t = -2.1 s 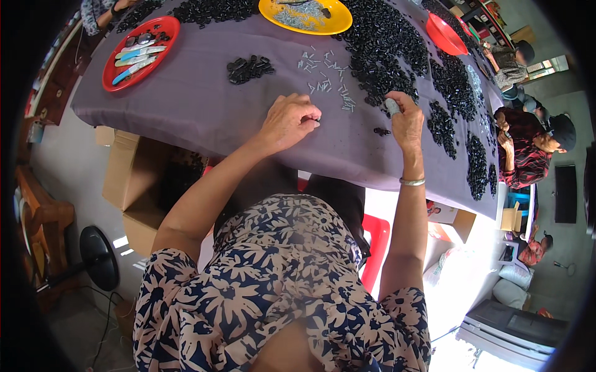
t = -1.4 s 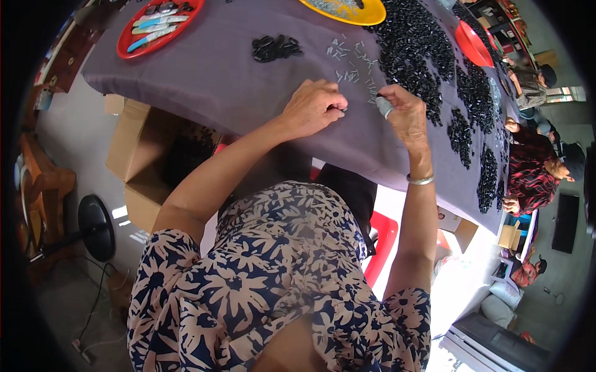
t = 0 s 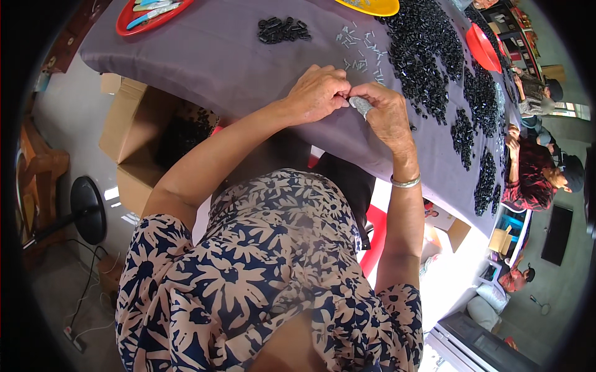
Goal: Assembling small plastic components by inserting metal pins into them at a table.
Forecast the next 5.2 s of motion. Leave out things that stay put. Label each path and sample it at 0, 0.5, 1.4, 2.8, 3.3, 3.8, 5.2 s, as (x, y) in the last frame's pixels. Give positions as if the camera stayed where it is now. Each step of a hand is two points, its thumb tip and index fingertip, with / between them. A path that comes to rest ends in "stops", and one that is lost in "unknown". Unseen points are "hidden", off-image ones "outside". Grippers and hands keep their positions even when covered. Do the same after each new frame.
small black plastic piece: (347, 99) hidden hidden (298, 50) stops
left hand: (343, 104)/(340, 98) (346, 111)/(346, 101) (299, 53)/(301, 41) (324, 66)/(297, 78) (326, 64)/(301, 83) (332, 80)/(324, 77) (321, 95)/(325, 88)
right hand: (355, 101)/(352, 94) (346, 101)/(355, 100) (421, 130)/(421, 126) (437, 117)/(439, 111) (419, 113)/(417, 107) (394, 98)/(394, 92) (388, 117)/(391, 111)

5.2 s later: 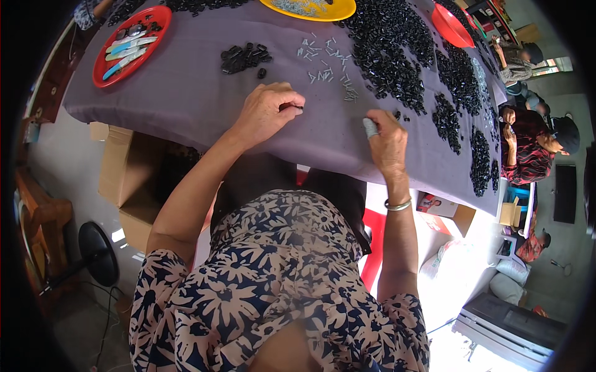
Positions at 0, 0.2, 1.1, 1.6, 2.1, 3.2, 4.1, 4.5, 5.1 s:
right hand: (365, 119)/(367, 113) (386, 109)/(387, 103) (363, 98)/(363, 96) (317, 109)/(314, 101) (321, 105)/(309, 86) (316, 108)/(315, 100) (359, 100)/(360, 90) (397, 106)/(398, 100) (348, 103)/(348, 95)

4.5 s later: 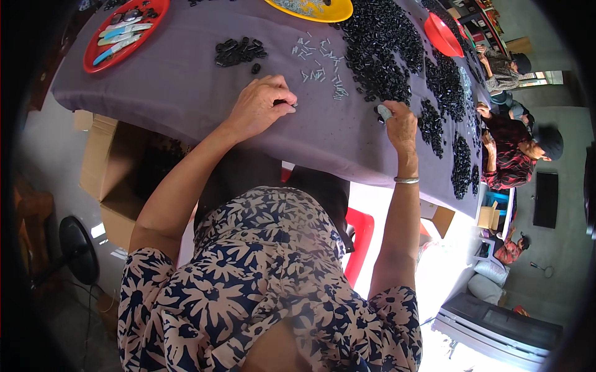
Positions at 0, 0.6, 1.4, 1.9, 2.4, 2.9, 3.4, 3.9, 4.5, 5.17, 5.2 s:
left hand: (291, 109)/(291, 104) (293, 108)/(294, 102) (293, 110)/(294, 103) (292, 110)/(297, 100) (296, 107)/(298, 99) (251, 66)/(247, 46) (265, 82)/(265, 70) (272, 85)/(277, 74) (279, 91)/(281, 85) stops
right hand: (384, 109)/(386, 103) (338, 104)/(338, 96) (304, 105)/(302, 98) (296, 108)/(304, 107) (301, 106)/(302, 106) (351, 88)/(348, 82) (320, 83)/(321, 75) (402, 111)/(404, 108) (367, 87)/(366, 80) (388, 103)/(387, 97) (392, 103)/(391, 97)

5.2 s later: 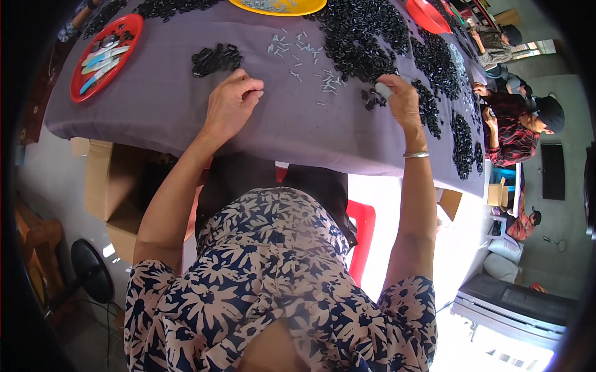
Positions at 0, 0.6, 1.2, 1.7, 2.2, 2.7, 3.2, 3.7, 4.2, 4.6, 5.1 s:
right hand: (380, 87)/(377, 81) (384, 100)/(381, 92) (378, 101)/(379, 95) (370, 108)/(374, 104) (366, 108)/(366, 102) (375, 91)/(370, 83) (385, 99)/(379, 90) (402, 96)/(397, 87) (373, 100)/(373, 96) (363, 88)/(364, 83) (300, 107)/(296, 99)

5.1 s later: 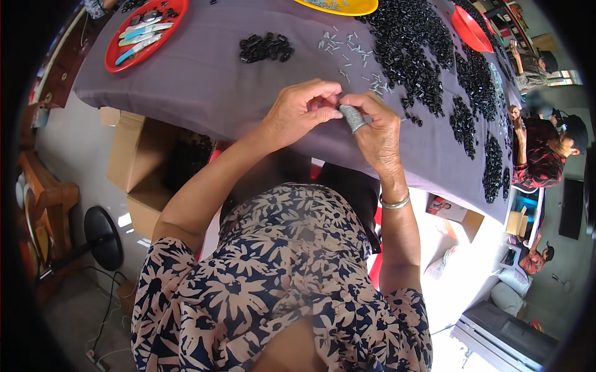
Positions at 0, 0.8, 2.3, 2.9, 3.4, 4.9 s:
small black plastic piece: (338, 102) (329, 104) (325, 98) (327, 99) (327, 97) (322, 97)
left hand: (334, 113)/(338, 94) (325, 108)/(327, 101) (324, 104)/(321, 98) (325, 103)/(322, 98) (324, 102)/(321, 97) (316, 99)/(319, 92)
right hand: (346, 109)/(343, 100) (371, 106)/(370, 100) (331, 97)/(333, 92) (333, 95)/(335, 91) (332, 94)/(334, 91) (426, 116)/(428, 108)

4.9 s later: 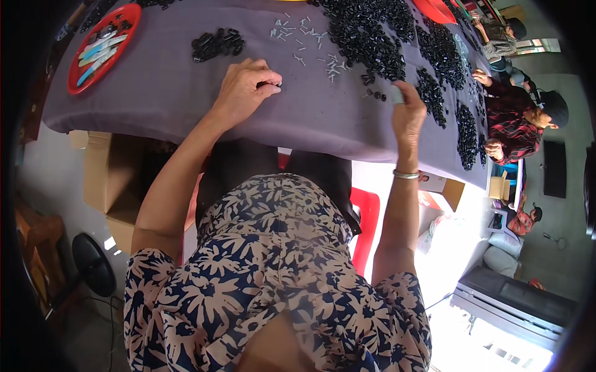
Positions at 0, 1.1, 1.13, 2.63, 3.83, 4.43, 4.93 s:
left hand: (273, 89)/(275, 81) (278, 92)/(279, 87) (278, 91)/(278, 87) (280, 94)/(279, 89) (284, 99)/(279, 92) (283, 94)/(278, 91) (219, 55)/(215, 41)
right hand: (389, 90)/(390, 82) (383, 81)/(382, 78) (377, 82)/(375, 77) (295, 87)/(291, 78) (285, 89)/(289, 85) (284, 95)/(291, 90) (368, 110)/(373, 106)

